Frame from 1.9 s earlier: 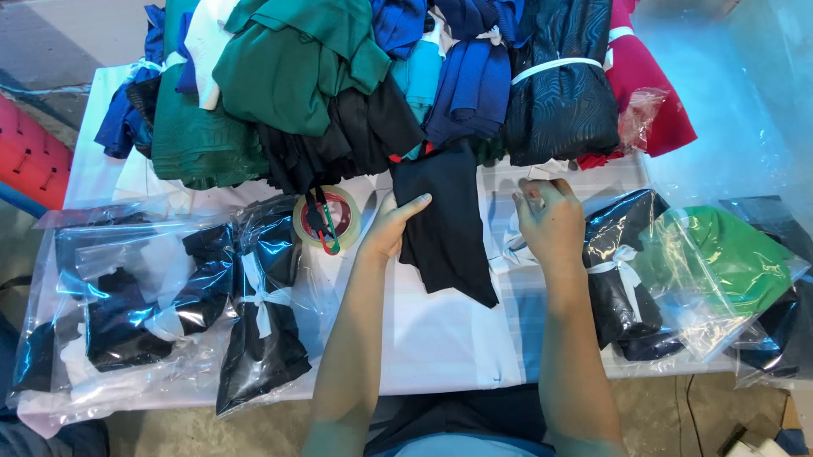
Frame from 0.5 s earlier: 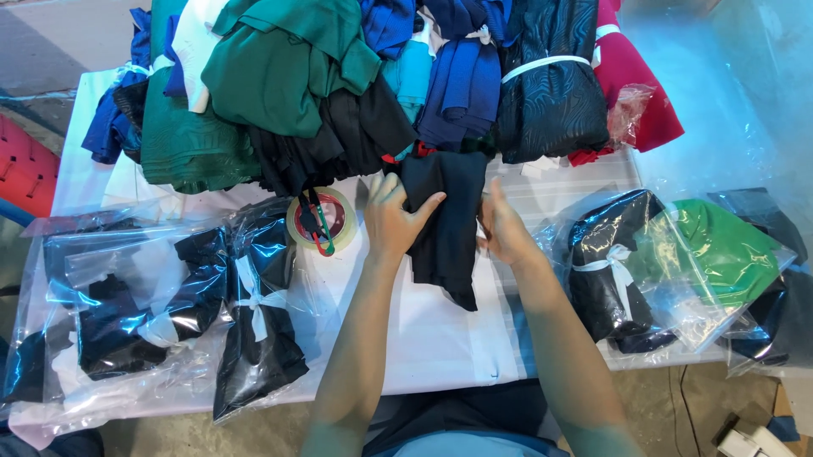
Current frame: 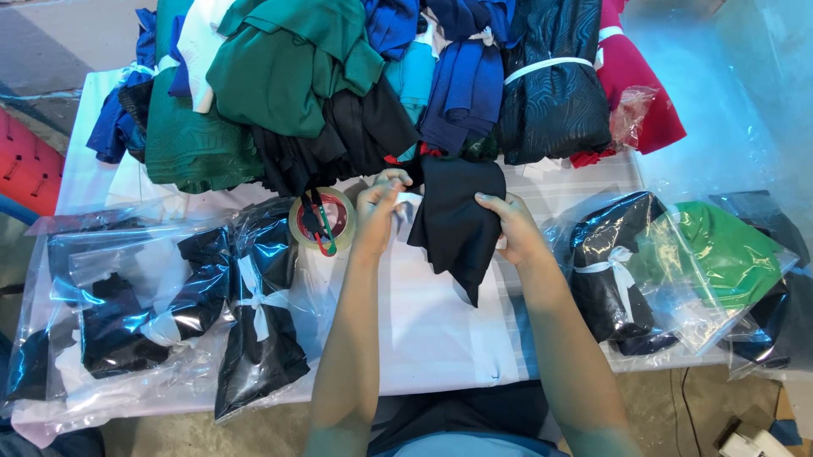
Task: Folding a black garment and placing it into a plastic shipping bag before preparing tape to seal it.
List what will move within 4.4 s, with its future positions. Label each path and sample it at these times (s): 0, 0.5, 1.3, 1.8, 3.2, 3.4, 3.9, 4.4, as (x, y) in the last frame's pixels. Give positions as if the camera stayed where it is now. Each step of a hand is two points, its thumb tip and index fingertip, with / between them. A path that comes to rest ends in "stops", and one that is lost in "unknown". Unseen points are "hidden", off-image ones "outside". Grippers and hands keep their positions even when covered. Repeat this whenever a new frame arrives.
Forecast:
black folded garment: (457, 223) (457, 230) (459, 229) (456, 244) (458, 251) (454, 245) (438, 247) (437, 251)
white fabric tie strip: (406, 203) (399, 210) (417, 188) (411, 190) (462, 187) (456, 192) (428, 201) (436, 200)
left hand: (401, 176)/(401, 205) (360, 182)/(390, 172) (388, 185)/(404, 143) (431, 196)/(435, 155) (460, 202)/(461, 206) (450, 197)/(454, 171) (399, 176)/(424, 185) (427, 177)/(437, 193)
right hand: (477, 191)/(474, 195) (465, 205)/(460, 206) (479, 197)/(487, 183) (458, 201)/(452, 201) (475, 162)/(467, 171) (472, 175)/(463, 179) (438, 197)/(439, 205) (451, 192)/(449, 194)

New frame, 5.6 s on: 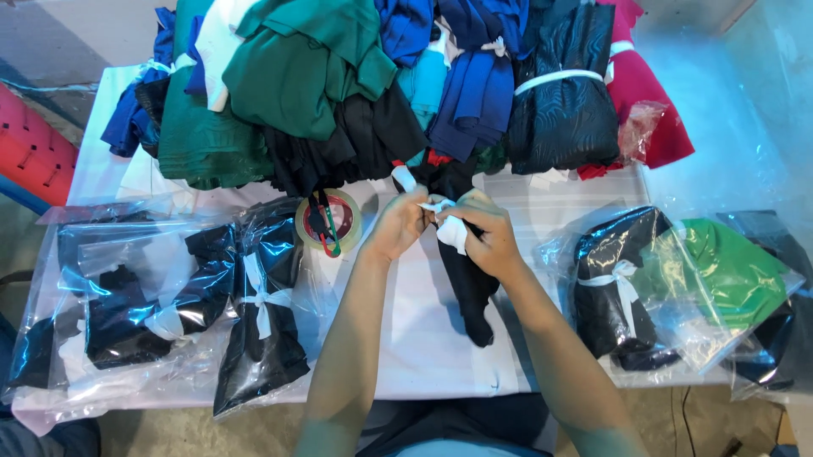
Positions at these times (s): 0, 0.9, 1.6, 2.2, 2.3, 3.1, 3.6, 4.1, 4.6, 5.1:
black folded garment: (465, 260) (466, 262) (444, 251) (449, 253) (448, 253) (448, 252) (444, 250) (440, 252) (449, 246) (434, 241)
white fabric tie strip: (442, 212) (449, 230) (432, 211) (440, 212) (439, 213) (449, 211) (443, 216) (438, 221) (455, 211) (429, 214)
left hand: (420, 187)/(424, 199) (449, 206)/(441, 220) (430, 201)/(426, 194) (441, 206)/(436, 200) (441, 208)/(433, 202) (412, 176)/(422, 194) (413, 173)/(420, 200) (414, 179)/(419, 208) (427, 180)/(435, 211) (432, 187)/(417, 215)
right hand: (447, 215)/(436, 220) (457, 200)/(443, 188) (450, 203)/(448, 206) (446, 214)/(447, 212) (447, 214)/(449, 213) (468, 207)/(456, 192) (468, 208)/(455, 214) (450, 210)/(468, 228) (467, 189)/(476, 212) (445, 219)/(472, 240)

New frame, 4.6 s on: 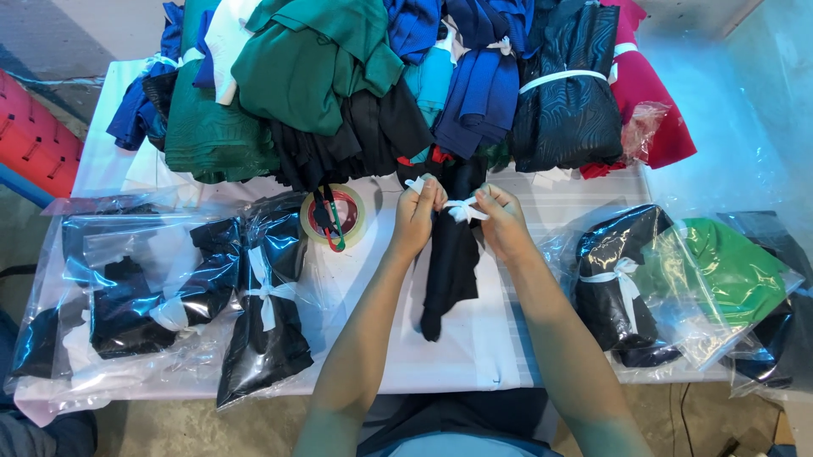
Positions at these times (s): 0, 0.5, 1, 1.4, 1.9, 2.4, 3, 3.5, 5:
black folded garment: (453, 244) (439, 237) (433, 236) (435, 231) (444, 228) (462, 235) (452, 239) (455, 239) (465, 223)
white fabric tie strip: (460, 208) (434, 211) (432, 221) (445, 198) (452, 203) (482, 201) (474, 205) (441, 213) (441, 195)
left hand: (432, 178)/(439, 209) (437, 184)/(422, 212) (414, 163)/(413, 190) (448, 199)/(427, 186) (450, 199)/(448, 188) (471, 220)/(473, 225) (484, 217)/(474, 201) (494, 230)/(465, 188) (483, 213)/(461, 185)
right hand: (471, 187)/(480, 209) (450, 216)/(477, 237) (440, 238)/(473, 260) (454, 203)/(449, 217) (458, 200)/(462, 198) (480, 179)/(499, 175) (500, 170)/(506, 183) (478, 188)/(470, 194) (472, 184)/(479, 165)

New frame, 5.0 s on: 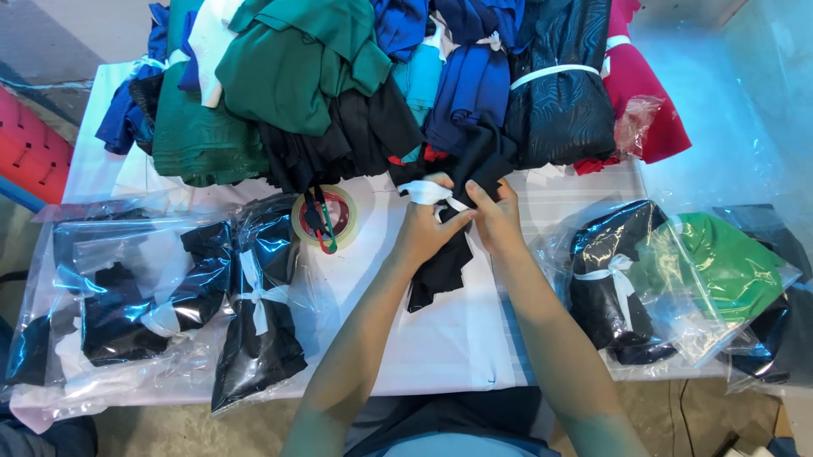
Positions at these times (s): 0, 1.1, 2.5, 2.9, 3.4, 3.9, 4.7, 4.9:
black folded garment: (457, 222) (464, 238) (443, 244) (436, 232) (426, 235) (422, 241) (455, 221) (445, 228)
white fabric tie strip: (432, 194) (448, 204) (455, 224) (434, 194) (429, 217) (422, 236) (455, 197) (442, 204)
left hand: (474, 212)/(452, 184) (479, 225)/(465, 220) (458, 222)/(460, 207) (415, 183)/(430, 173) (413, 174)/(418, 202) (410, 169)/(409, 205) (447, 196)/(442, 189) (435, 191)/(411, 209)
right hand: (464, 182)/(472, 162) (463, 174)/(472, 167) (468, 183)/(466, 163) (453, 200)/(455, 177) (436, 216)/(466, 236) (425, 242)/(453, 254) (472, 175)/(470, 199) (455, 181)/(455, 196)

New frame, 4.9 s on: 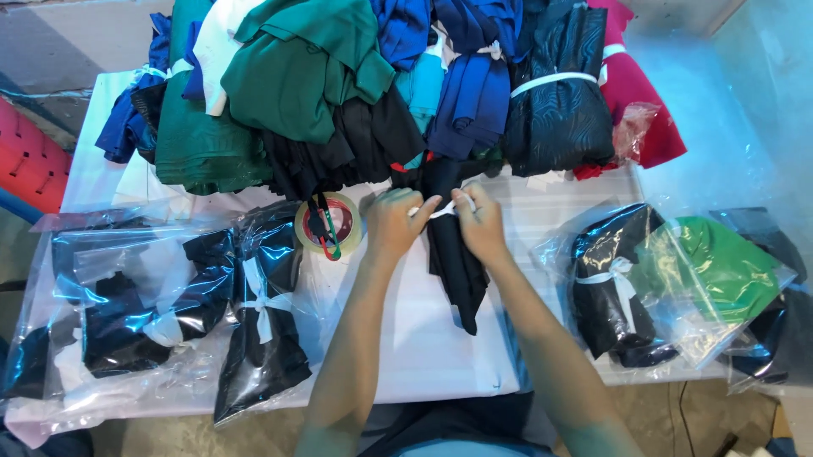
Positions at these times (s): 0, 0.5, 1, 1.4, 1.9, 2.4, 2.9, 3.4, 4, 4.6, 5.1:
white fabric tie strip: (445, 211) (456, 218) (442, 195) (455, 198) (442, 193) (441, 195) (448, 194) (447, 203) (453, 215) (452, 206) (446, 201)
left hand: (439, 199)/(415, 216) (462, 197)/(461, 210) (423, 179)/(440, 176) (440, 192)/(457, 189) (440, 195)/(437, 194) (437, 188)/(425, 194) (441, 189)/(438, 196) (452, 208)/(454, 197) (449, 200)/(460, 200) (447, 191)/(453, 187) (437, 187)/(450, 185)
right hand: (457, 188)/(457, 203) (463, 186)/(461, 204) (451, 195)/(453, 202) (442, 210)/(446, 205) (447, 197)/(453, 201) (456, 193)/(456, 203) (463, 194)/(460, 199) (453, 202)/(447, 202) (466, 198)/(449, 187) (460, 199)/(453, 189) (462, 192)/(458, 189)

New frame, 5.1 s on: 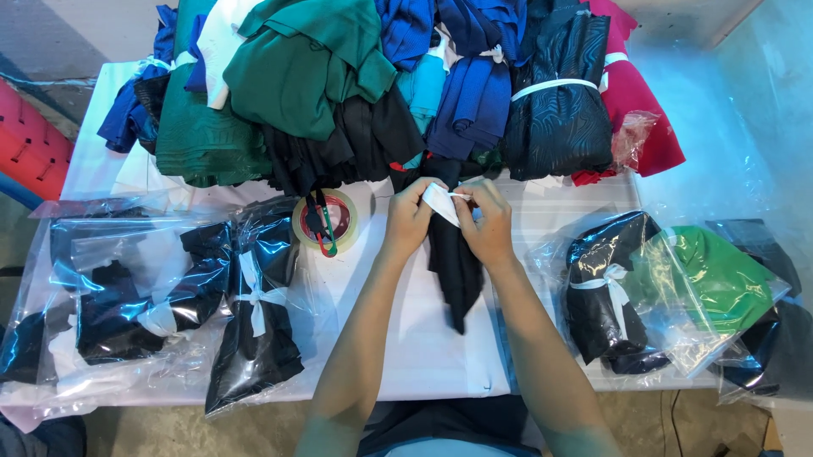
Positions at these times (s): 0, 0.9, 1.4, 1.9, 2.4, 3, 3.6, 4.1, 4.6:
white fabric tie strip: (442, 201) (431, 196) (439, 184) (444, 187) (435, 190) (438, 194) (449, 195) stops
left hand: (434, 186)/(447, 185) (397, 171)/(424, 186) (449, 209)/(430, 172) (436, 202)/(439, 198) (434, 193)/(438, 202) (437, 196)/(426, 202) (460, 204)/(457, 201) (455, 203)/(459, 205) (448, 200)/(440, 209)
right hand: (459, 192)/(454, 190) (449, 200)/(442, 192) (456, 194)/(454, 192) (450, 197)/(454, 194) (448, 197)/(439, 194) (441, 203)/(443, 209) (456, 199)/(456, 207) (456, 197)/(461, 206) (460, 187)/(453, 184)

